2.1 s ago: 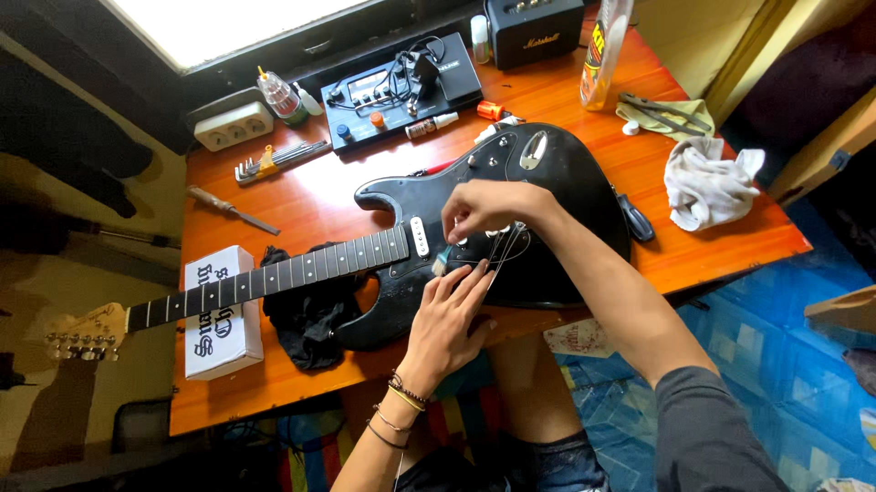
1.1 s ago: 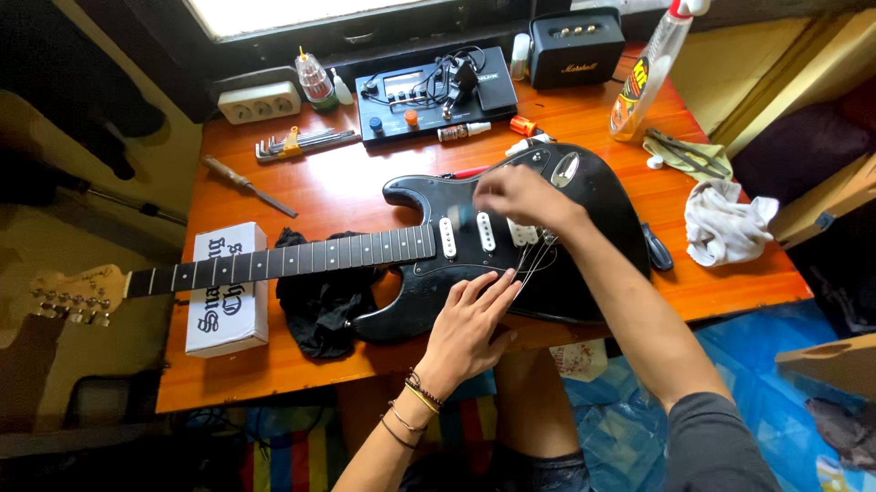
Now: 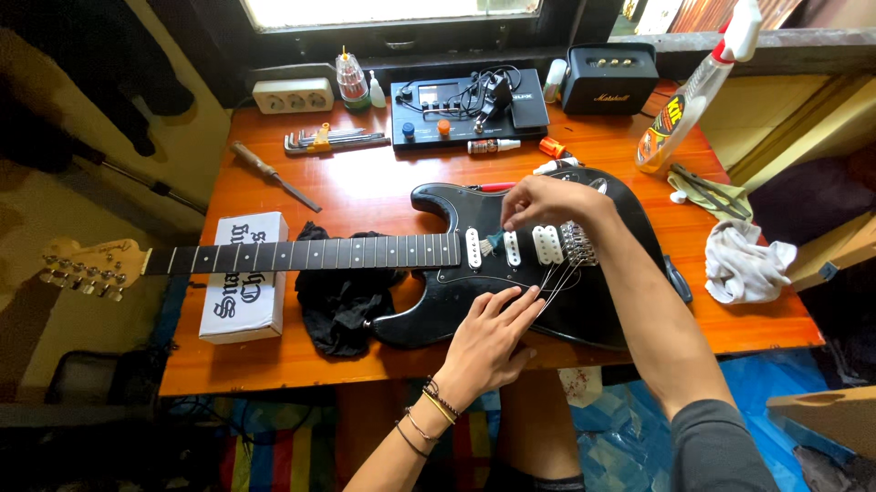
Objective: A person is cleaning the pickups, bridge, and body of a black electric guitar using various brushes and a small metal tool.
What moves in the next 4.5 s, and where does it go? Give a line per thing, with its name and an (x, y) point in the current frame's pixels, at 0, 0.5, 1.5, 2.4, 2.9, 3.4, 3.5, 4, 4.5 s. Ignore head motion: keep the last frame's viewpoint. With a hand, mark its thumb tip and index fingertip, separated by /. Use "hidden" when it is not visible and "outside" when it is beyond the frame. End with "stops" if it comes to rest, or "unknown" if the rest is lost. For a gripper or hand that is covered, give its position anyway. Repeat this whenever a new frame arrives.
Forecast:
small teal-handled brush: (497, 238) (499, 263) (477, 197) (496, 217) (547, 242) (539, 251) (538, 228) (535, 232) (535, 265)
right hand: (508, 232)/(505, 230) (503, 252)/(498, 253) (493, 192)/(487, 189) (504, 206)/(503, 204) (553, 234)/(545, 233) (552, 242)/(550, 244) (550, 227)/(549, 223) (546, 231)/(543, 231) (547, 257)/(545, 259)

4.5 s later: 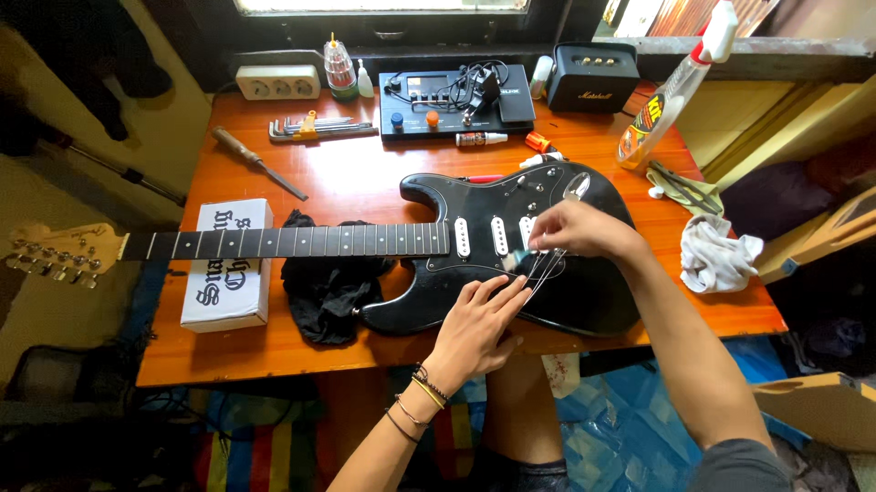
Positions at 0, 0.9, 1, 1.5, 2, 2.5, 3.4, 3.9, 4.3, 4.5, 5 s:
small teal-handled brush: (520, 254) (501, 241) (483, 199) (487, 234) (489, 239) (491, 202) (465, 206) hidden hidden hidden hidden
right hand: (532, 247)/(530, 249) (487, 225)/(492, 231) (482, 211)/(491, 213) (477, 226)/(488, 227) (477, 235)/(484, 242) (491, 204)/(491, 205) (471, 211)/(478, 208) (459, 225)/(468, 217) (452, 228)/(457, 222) (461, 225)/(467, 221) (454, 240)/(464, 238)

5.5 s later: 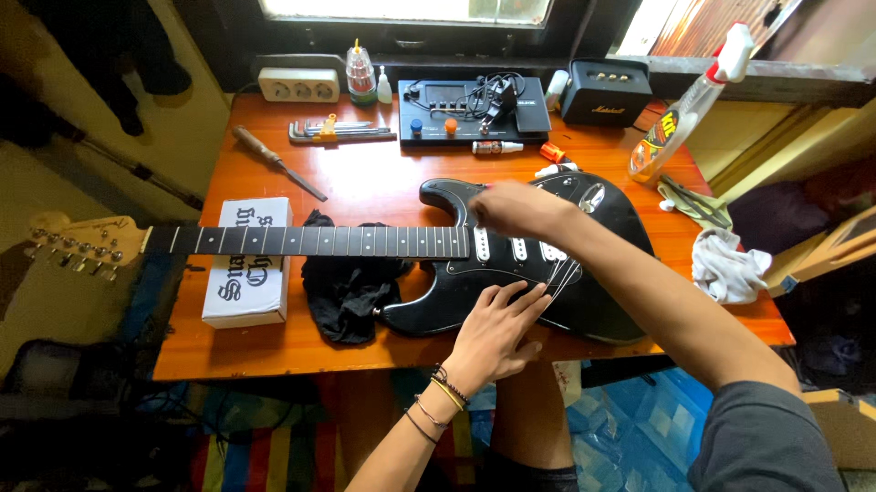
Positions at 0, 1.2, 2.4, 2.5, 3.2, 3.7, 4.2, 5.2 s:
small teal-handled brush: hidden (487, 199) (510, 215) (518, 248) (543, 224) (544, 258) (542, 221) (542, 250)
right hand: (480, 226)/(487, 225) (489, 205)/(496, 205) (508, 210)/(507, 211) (513, 235)/(509, 238) (553, 222)/(549, 224) (549, 241)/(546, 246) (552, 211)/(547, 215) (550, 231)/(547, 239)

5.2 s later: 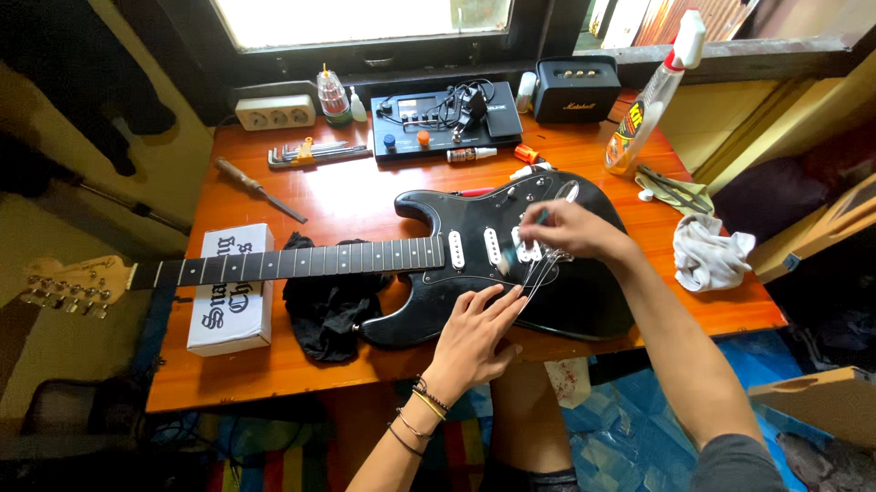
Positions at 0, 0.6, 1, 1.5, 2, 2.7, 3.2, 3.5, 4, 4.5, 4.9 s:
small teal-handled brush: (512, 253) (508, 251) (510, 221) (516, 221) (513, 251) (519, 220) (514, 210) (531, 256) (494, 240) (479, 245) (482, 240)
right hand: (518, 234)/(516, 242) (513, 234)/(512, 241) (507, 221)/(507, 226) (517, 214)/(519, 219) (518, 236)/(516, 243) (526, 212)/(523, 214) (522, 207)/(520, 208) (523, 235)/(522, 244) (493, 239)/(504, 238) (478, 247)/(488, 248) (486, 242)/(489, 242)

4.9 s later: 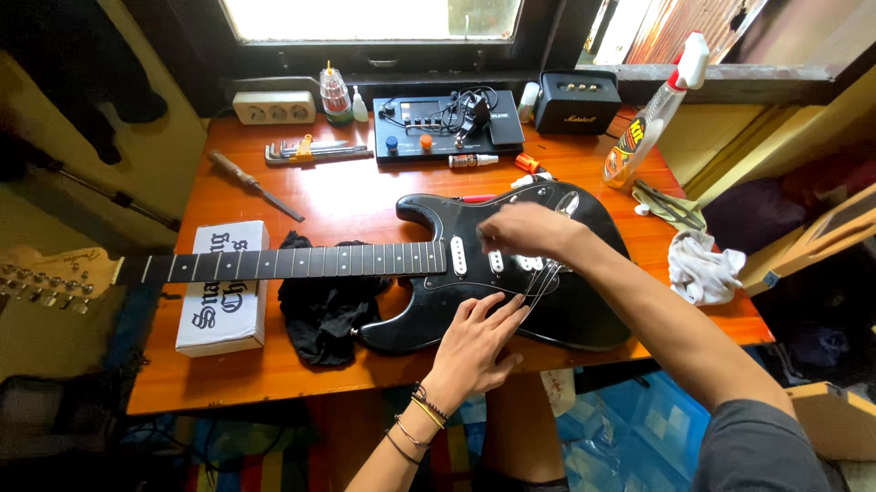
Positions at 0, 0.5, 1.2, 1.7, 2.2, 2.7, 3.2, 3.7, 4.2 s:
small teal-handled brush: (486, 246) (479, 242) (494, 233) (501, 230) (494, 216) (527, 254) (566, 297) (542, 299) (587, 269)
bunch of loose guitar strings: (541, 284) (542, 283) (542, 286) (541, 285) (541, 285) (543, 287) (524, 285) (515, 284) (534, 286)
left hand: (519, 359)/(527, 310) (520, 360)/(528, 310) (519, 361)/(527, 310) (521, 361)/(528, 308) (521, 362)/(529, 309) (523, 363)/(530, 309) (500, 317)/(518, 303) (500, 313)/(510, 293) (510, 326)/(522, 302)
right hand: (491, 249)/(493, 249) (482, 240)/(486, 244) (496, 232)/(501, 234) (495, 230)/(504, 230) (495, 217)/(504, 215) (504, 223)/(509, 218) (565, 300)/(562, 298) (532, 301)/(528, 299) (607, 273)/(596, 271)

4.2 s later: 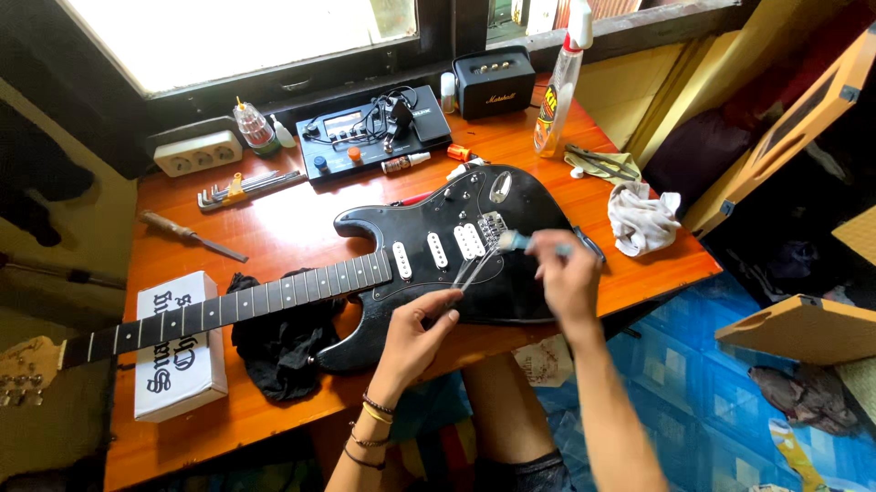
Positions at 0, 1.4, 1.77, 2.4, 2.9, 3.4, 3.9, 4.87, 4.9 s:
small teal-handled brush: (523, 242) (475, 199) (462, 207) (440, 209) (444, 197) (462, 196) (471, 201) (485, 198) (486, 192)
bunch of loose guitar strings: (474, 271) (501, 277) (500, 277) stops
left hand: (458, 314)/(465, 288) (497, 329)/(504, 315) (496, 331)/(505, 313) (493, 333)/(504, 316) (494, 335)/(504, 317) (493, 335)/(502, 317) (493, 337)/(502, 316) stops
right hand: (541, 242)/(531, 243) (473, 186)/(477, 191) (465, 192)/(462, 193) (450, 197)/(446, 195) (452, 176)/(454, 180) (459, 176)/(459, 182) (465, 190)/(469, 197) (478, 177)/(481, 184) (481, 172)/(483, 180)

